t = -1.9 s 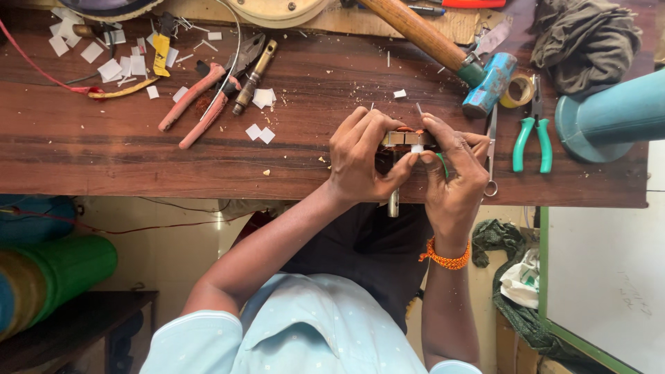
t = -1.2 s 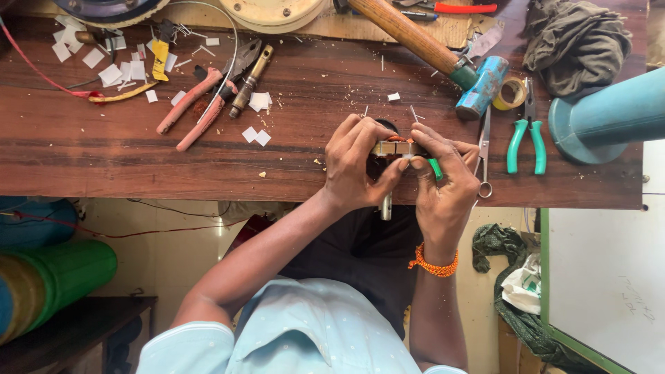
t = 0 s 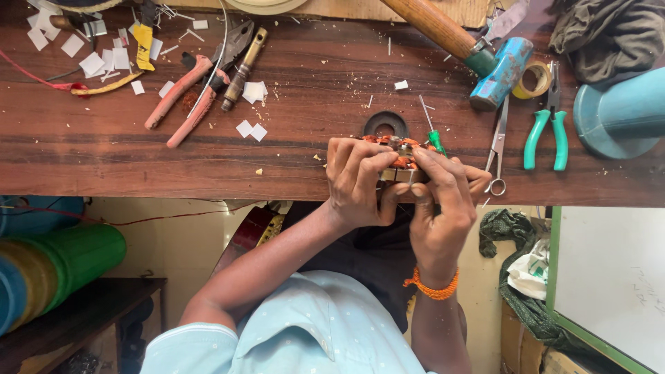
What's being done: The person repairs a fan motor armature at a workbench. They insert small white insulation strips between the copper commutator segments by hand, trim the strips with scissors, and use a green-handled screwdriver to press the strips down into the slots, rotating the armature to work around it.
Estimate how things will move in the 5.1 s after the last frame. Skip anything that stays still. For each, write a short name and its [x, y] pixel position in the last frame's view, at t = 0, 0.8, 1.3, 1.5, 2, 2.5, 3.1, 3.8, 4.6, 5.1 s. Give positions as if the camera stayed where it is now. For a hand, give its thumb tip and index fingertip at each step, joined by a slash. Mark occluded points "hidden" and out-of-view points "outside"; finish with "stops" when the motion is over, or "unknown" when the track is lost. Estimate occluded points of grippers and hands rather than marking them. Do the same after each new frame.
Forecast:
copper-wound fan motor armature with steel shaft: [400, 161] [401, 162] [395, 167] [396, 165] [404, 122] [413, 140] [385, 130] [416, 180] [413, 190] [417, 179]
green-handled screwdriver: [435, 139] [435, 139] [435, 139] [435, 139] [435, 139] [435, 139] [435, 139] [435, 139] [479, 220] [423, 252]
left hand: [409, 181]/[392, 154] [409, 181]/[396, 152] [405, 194]/[401, 158] [407, 193]/[406, 156] [406, 138]/[415, 102] [405, 136]/[429, 101] [374, 140]/[385, 85] [405, 200]/[428, 152] [409, 215]/[433, 171] [399, 195]/[431, 162]
right hand: [408, 178]/[418, 154] [405, 178]/[417, 155] [403, 189]/[416, 161] [405, 184]/[418, 157] [418, 142]/[430, 128] [441, 155]/[456, 127] [454, 203]/[447, 188] [429, 155]/[446, 117] [506, 201]/[472, 193] [428, 222]/[427, 192]

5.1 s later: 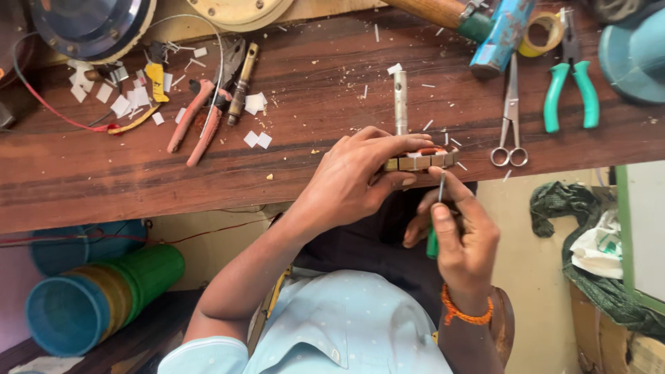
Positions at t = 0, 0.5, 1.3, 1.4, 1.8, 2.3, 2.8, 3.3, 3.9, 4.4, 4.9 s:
copper-wound fan motor armature with steel shaft: [418, 160] [416, 159] [414, 157] [416, 157] [414, 159] [414, 168] [415, 171] [409, 185] [416, 161] [418, 146] [412, 136]
green-handled screwdriver: [434, 234] [427, 190] [426, 236] [428, 239] [439, 248] [437, 64] [408, 31] stops
small white insulation strip: [414, 155] [413, 153] [414, 151] [415, 152] [412, 152] [413, 160] [415, 164] [455, 114] [503, 53] [534, 149] [493, 151]
left hand: [402, 179]/[429, 140] [406, 181]/[425, 138] [412, 178]/[422, 137] [411, 178]/[423, 137] [416, 179]/[421, 96] [416, 194]/[417, 83] [403, 195]/[416, 93] [406, 207]/[420, 96] [410, 182]/[439, 116] [414, 162]/[429, 124] [406, 153]/[418, 106]
right hand: [438, 203]/[434, 172] [426, 195]/[428, 173] [422, 190]/[414, 174] [423, 190]/[415, 175] [425, 205]/[420, 185] [447, 108]/[439, 98] [412, 150]/[407, 145] [414, 176]/[413, 164] [516, 40]/[510, 33] [540, 157]/[535, 149] [418, 162]/[427, 164]

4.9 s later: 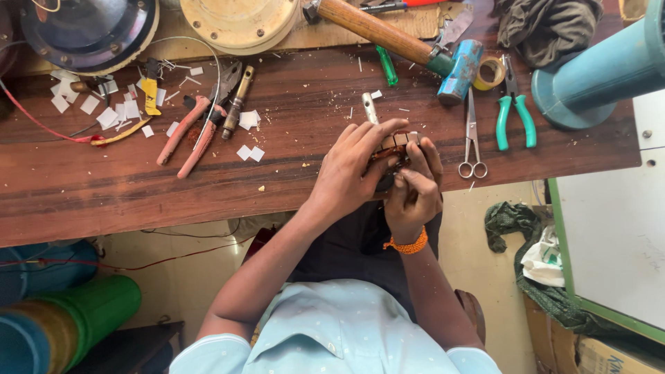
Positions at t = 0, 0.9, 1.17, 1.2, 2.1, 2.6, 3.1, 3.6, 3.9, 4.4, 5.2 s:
copper-wound fan motor armature with steel shaft: [397, 148] [391, 139] [391, 137] [394, 136] [400, 148] [394, 163] [401, 162] [402, 163] [400, 162] [402, 163] [406, 161]
small white insulation strip: [463, 160] [406, 162] [409, 161] [414, 160] [412, 149] [420, 159] [453, 148] [440, 184] [422, 166] [416, 176] [409, 170]
left hand: [392, 161]/[403, 121] [389, 151]/[398, 119] [392, 144]/[399, 118] [393, 142]/[401, 116] [404, 157]/[416, 129] [394, 165]/[410, 121] [399, 172]/[413, 131] [402, 175]/[399, 149] [399, 179]/[400, 148] [402, 179]/[400, 149] [407, 177]/[401, 149]
right hand: [402, 171]/[409, 172] [405, 160]/[409, 155] [408, 159]/[415, 157] [411, 158]/[417, 157] [422, 153]/[421, 147] [427, 155]/[432, 153] [454, 145]/[466, 142] [436, 177]/[452, 180] [425, 163]/[435, 167] [417, 169]/[426, 172] [418, 173]/[419, 171]

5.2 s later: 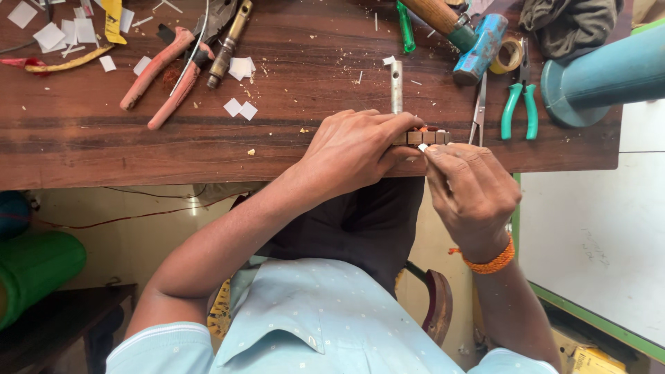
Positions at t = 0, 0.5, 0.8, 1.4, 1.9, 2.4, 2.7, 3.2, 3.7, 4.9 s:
copper-wound fan motor armature with steel shaft: [418, 137] [425, 140] [422, 137] [423, 138] [419, 129] [425, 125] [425, 123] [425, 125] [415, 143] [403, 159]
small white insulation strip: [423, 148] [441, 154] [431, 150] [427, 148] [429, 139] [426, 134] [421, 130] [424, 135] [420, 148] [415, 169]
left hand: [417, 155]/[414, 124] [426, 158]/[421, 130] [420, 155]/[415, 129] [425, 162]/[418, 125] [423, 140]/[427, 118] [420, 141]/[415, 119] [415, 139]/[410, 118] [422, 142]/[420, 117] [404, 168]/[408, 132] [412, 172]/[399, 141]
right hand: [431, 152]/[435, 150] [451, 150]/[455, 151] [441, 150]/[445, 147] [432, 157]/[438, 152] [437, 145]/[441, 138] [432, 144]/[436, 133] [428, 138]/[432, 130] [437, 147]/[435, 134] [423, 158]/[457, 124] [412, 166]/[425, 138]

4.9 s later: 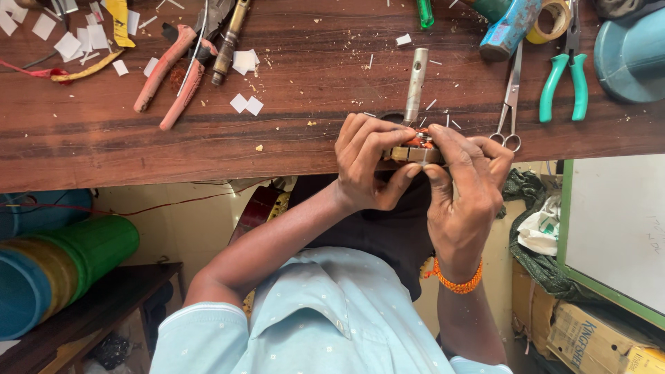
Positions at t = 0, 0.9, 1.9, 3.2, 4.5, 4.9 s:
copper-wound fan motor armature with steel shaft: [412, 152] [423, 128] [422, 138] [427, 142] [427, 130] [431, 127]
green-handled screwdriver: [424, 9] [424, 9] outside outside [511, 183] [539, 150]
small white insulation strip: [425, 162] [428, 119] [424, 146] hidden hidden hidden
left hand: [423, 165]/[407, 132] [415, 146]/[420, 105] [415, 156]/[420, 122] [432, 159]/[434, 123] [417, 145]/[440, 109] [428, 145]/[441, 107]
right hand: [420, 160]/[437, 128] [444, 144]/[473, 110] [443, 16]/[419, 10] outside [462, 147]/[473, 150] [470, 136]/[484, 122]

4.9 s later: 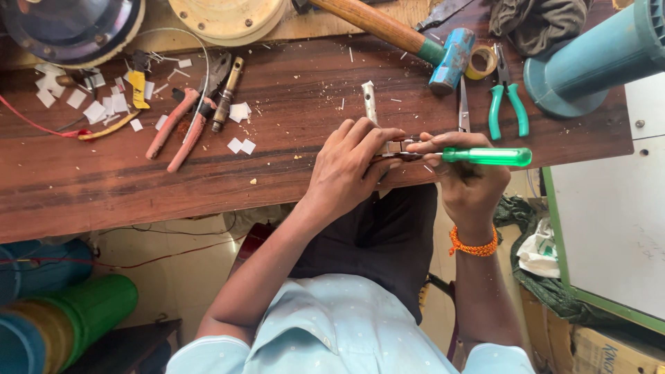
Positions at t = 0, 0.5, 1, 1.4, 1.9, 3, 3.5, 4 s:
copper-wound fan motor armature with steel shaft: [395, 149] [396, 144] [400, 144] [381, 142] [386, 144] [397, 145] stops
green-handled screwdriver: [481, 156] [470, 159] [483, 149] [488, 144] [481, 149] [472, 159] [483, 110] [483, 111]
left hand: [396, 164]/[400, 132] [394, 158]/[399, 125] [400, 157]/[404, 126] [372, 152]/[369, 123] [377, 157]/[386, 122] [389, 157]/[407, 123] [394, 149]/[403, 118] [399, 147]/[406, 120]
right hand: [426, 152]/[435, 139] [423, 149]/[431, 142] [433, 143]/[446, 141] [440, 137]/[452, 130] [432, 139]/[443, 128] [430, 146]/[437, 142] [435, 119]/[445, 106] [439, 125]/[447, 111]

